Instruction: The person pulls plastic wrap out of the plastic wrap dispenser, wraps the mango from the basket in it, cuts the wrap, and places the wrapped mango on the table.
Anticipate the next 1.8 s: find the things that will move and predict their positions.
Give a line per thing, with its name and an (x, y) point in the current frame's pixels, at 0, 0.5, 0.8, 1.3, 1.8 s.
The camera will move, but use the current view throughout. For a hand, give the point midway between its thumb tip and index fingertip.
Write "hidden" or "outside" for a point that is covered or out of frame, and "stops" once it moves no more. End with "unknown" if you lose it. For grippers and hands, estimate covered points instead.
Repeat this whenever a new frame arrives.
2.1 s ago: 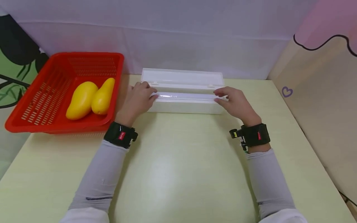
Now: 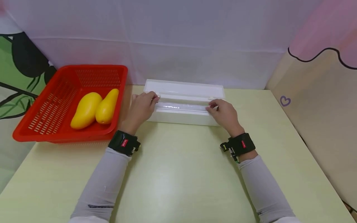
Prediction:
left hand: (154, 100) (154, 105) (149, 102) (147, 97) (145, 93)
right hand: (203, 108) (207, 104) (209, 101) (212, 98) (214, 96)

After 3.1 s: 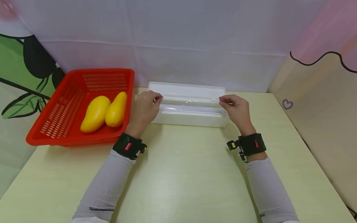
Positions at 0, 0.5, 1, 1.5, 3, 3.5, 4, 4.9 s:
clear plastic wrap: hidden (189, 105) (192, 105) (189, 103) (188, 99) (189, 97) stops

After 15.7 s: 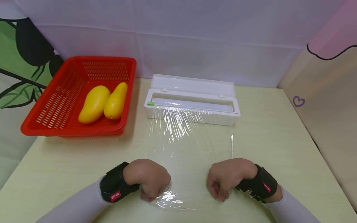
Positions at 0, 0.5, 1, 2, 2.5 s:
right hand: (217, 199) (217, 198) (218, 191) (211, 150) (225, 114)

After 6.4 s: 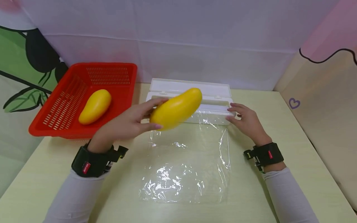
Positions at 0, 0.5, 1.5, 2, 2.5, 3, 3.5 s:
yellow mango: (176, 110) (193, 143) (193, 170) (192, 173) (190, 171) (188, 169) (186, 164)
left hand: (161, 114) (177, 142) (179, 166) (179, 168) (178, 165) (178, 163) (177, 162)
right hand: (222, 114) (221, 114) (214, 118) (211, 121) (206, 126) (203, 137) (206, 165)

